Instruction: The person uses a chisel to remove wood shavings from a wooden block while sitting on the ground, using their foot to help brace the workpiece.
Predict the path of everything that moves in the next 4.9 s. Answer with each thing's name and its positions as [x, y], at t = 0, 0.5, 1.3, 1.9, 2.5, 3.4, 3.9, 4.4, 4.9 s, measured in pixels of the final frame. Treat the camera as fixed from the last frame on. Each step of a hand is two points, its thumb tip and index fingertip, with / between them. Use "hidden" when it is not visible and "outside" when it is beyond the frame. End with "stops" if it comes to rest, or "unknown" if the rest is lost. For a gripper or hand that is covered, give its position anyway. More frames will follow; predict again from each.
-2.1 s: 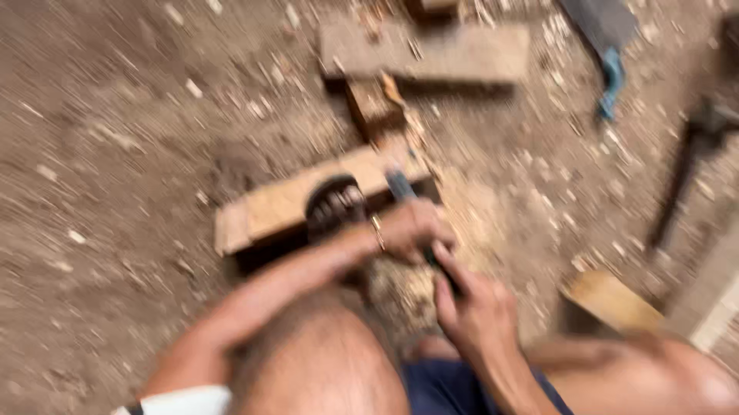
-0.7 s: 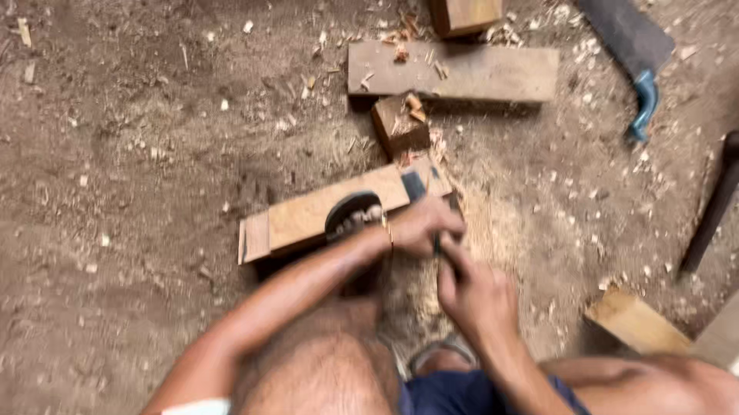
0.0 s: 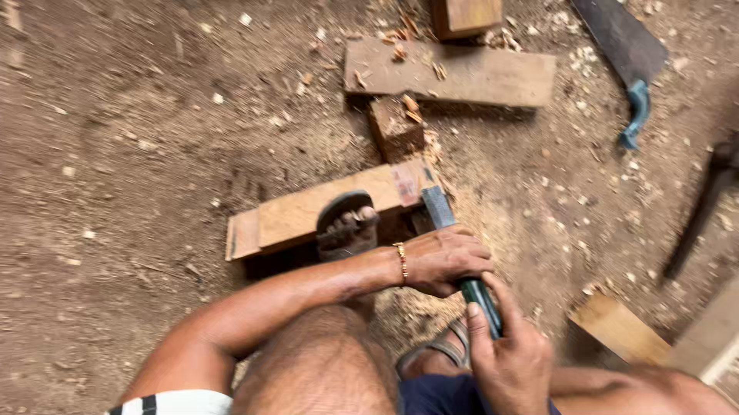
green-handled chisel: [461, 262] [455, 265] [453, 268] [438, 258] [442, 228] [468, 264] [462, 254] [455, 240] [448, 236]
left hand: [463, 285]/[479, 277] [464, 290]/[477, 284] [465, 292]/[477, 288] [453, 282]/[449, 279] [445, 252]/[456, 246] [468, 289]/[485, 286] [471, 282]/[483, 275] [468, 269]/[469, 260] [465, 261]/[463, 255]
right hand: [470, 302]/[487, 269] [465, 309]/[476, 282] [455, 298]/[461, 275] [455, 303]/[461, 278] [449, 259]/[453, 240] [475, 309]/[491, 282] [471, 294]/[479, 275] [463, 280]/[469, 259] [459, 273]/[466, 253]

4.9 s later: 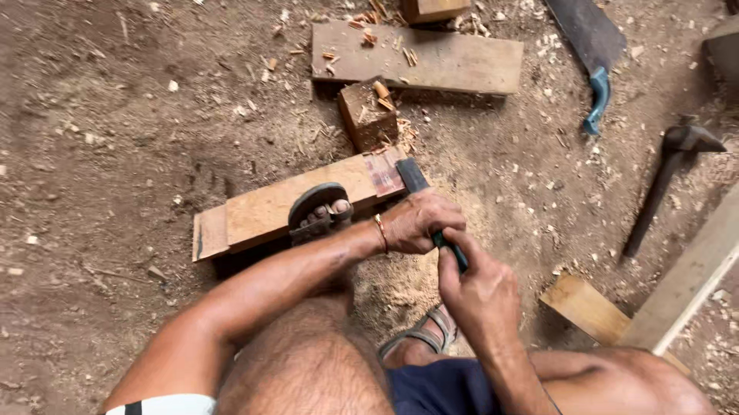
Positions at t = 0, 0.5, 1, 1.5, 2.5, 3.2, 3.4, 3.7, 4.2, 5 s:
green-handled chisel: [433, 217] [425, 206] [473, 212] [455, 236] [444, 244] [447, 243] [447, 242] [459, 244] [430, 247] [423, 236]
wooden workpiece with stepped tenon ends: [300, 204] [300, 204] [273, 196] [303, 167] [293, 177] [302, 179] [302, 177] [296, 174] [303, 188] [303, 188]
left hand: [451, 241]/[448, 235] [441, 237]/[444, 229] [374, 165]/[398, 135] [322, 145]/[301, 136] [319, 177]/[334, 148] [259, 219]/[279, 162] [262, 232]/[280, 162] [249, 217]/[277, 153] [310, 180]/[347, 151] [421, 253]/[421, 236]
right hand: [446, 253]/[451, 232] [440, 243]/[445, 224] [489, 260]/[497, 238] [471, 275]/[479, 255] [459, 281]/[468, 262] [462, 283]/[468, 260] [458, 284]/[465, 258] [472, 298]/[480, 263] [443, 294]/[453, 260] [441, 285]/[445, 251]

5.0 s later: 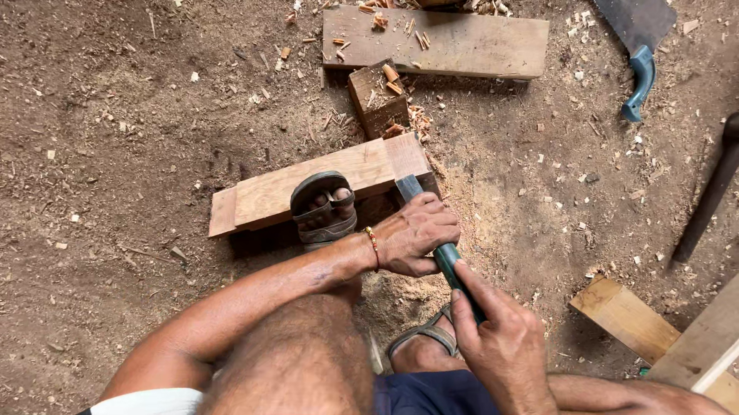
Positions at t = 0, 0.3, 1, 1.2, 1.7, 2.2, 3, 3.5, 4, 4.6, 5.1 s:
green-handled chisel: [441, 246] [437, 229] [419, 229] [420, 232] [418, 212] [411, 202] [470, 271] stops
left hand: [441, 263]/[441, 246] [437, 248]/[445, 233] [432, 263]/[429, 241] [433, 268]/[434, 244] [426, 244]/[439, 221] [417, 230]/[435, 208] [280, 214]/[304, 169] [264, 221]/[294, 171] [265, 214]/[297, 169] stops
right hand: [456, 296]/[462, 262] [447, 276]/[451, 246] [429, 272]/[432, 245] [432, 275]/[434, 248] [432, 251]/[435, 230] [420, 235]/[422, 213] [481, 311]/[488, 286] [482, 310]/[486, 282] [486, 310]/[489, 277] [487, 308]/[490, 280] [483, 305]/[489, 277]

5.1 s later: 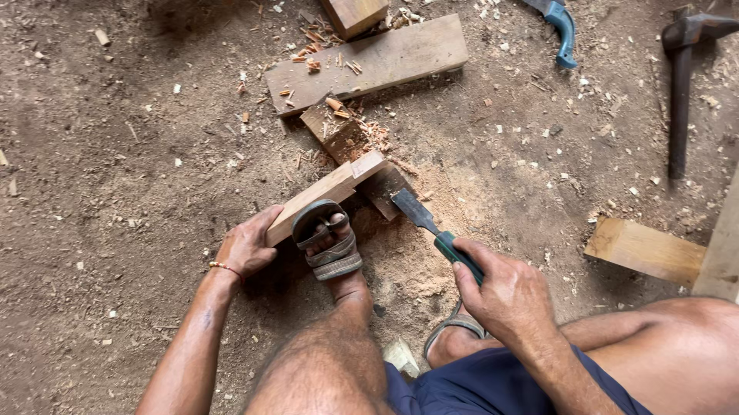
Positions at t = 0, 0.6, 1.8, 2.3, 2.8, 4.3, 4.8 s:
green-handled chisel: [439, 235] [442, 238] [428, 229] [431, 231] [428, 230] [430, 224] [419, 233]
wooden workpiece with stepped tenon ends: [306, 206] [303, 211] [292, 215] [297, 191] [301, 210] stops
left hand: [267, 251]/[281, 206] [290, 233]/[285, 207] [296, 238]/[282, 224] [290, 227]/[265, 173] [287, 229]/[297, 200] [307, 224]/[329, 174] [430, 250]/[434, 232]
right hand: [457, 266]/[457, 240] [459, 271]/[461, 244] [444, 267]/[448, 236] [448, 267]/[451, 237] [444, 266]/[445, 237] [454, 269]/[453, 234] [433, 280]/[435, 241]

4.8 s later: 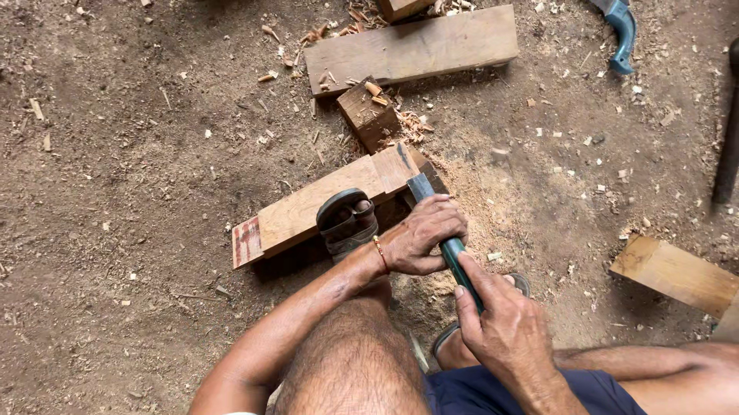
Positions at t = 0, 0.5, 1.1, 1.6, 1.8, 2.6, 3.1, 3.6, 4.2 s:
green-handled chisel: [447, 240] [436, 228] [438, 219] [432, 219] [433, 206] [471, 243] [481, 249] stops
left hand: [455, 258]/[462, 240] [444, 247]/[451, 232] [455, 225]/[449, 217] [448, 218]/[445, 209] [445, 212]/[444, 200] [310, 230]/[321, 181] [304, 224]/[321, 184] [306, 224]/[319, 184] [313, 231]/[318, 186]
right hand: [458, 292]/[464, 251] [451, 274]/[451, 241] [447, 260]/[448, 225] [441, 260]/[442, 229] [445, 248]/[447, 219] [487, 283]/[489, 252] [497, 288]/[495, 258] [495, 289]/[492, 259] [497, 299]/[506, 263]

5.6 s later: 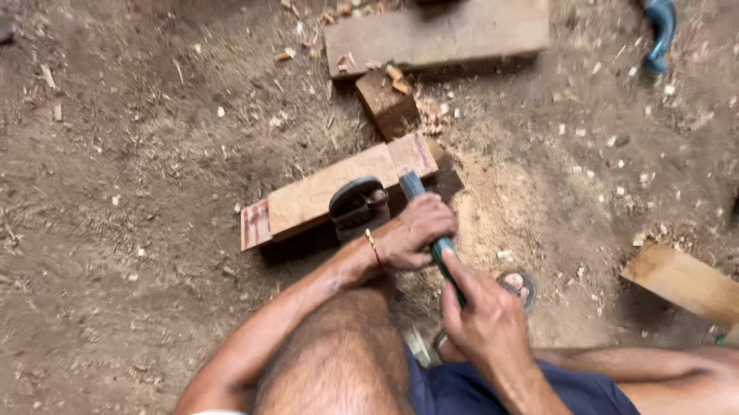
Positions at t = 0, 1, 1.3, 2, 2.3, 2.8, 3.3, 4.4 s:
green-handled chisel: [436, 237] [420, 215] [412, 214] [478, 221] [478, 234] [480, 239] [481, 231] [495, 238]
wooden workpiece with stepped tenon ends: [337, 191] [337, 191] [337, 191] [327, 195] [334, 191] [349, 182] stops
left hand: [444, 245]/[449, 237] [420, 233]/[439, 225] [425, 235]/[436, 221] [345, 171]/[344, 153] [360, 178]/[348, 172] [346, 194]/[353, 167] [321, 236]/[337, 174] [302, 225]/[330, 169]
right hand: [443, 277]/[443, 242] [419, 249]/[421, 218] [418, 245]/[418, 215] [489, 265]/[499, 234] [488, 278]/[497, 252] [490, 281]/[497, 250] [491, 275]/[500, 244] [505, 281]/[507, 252]

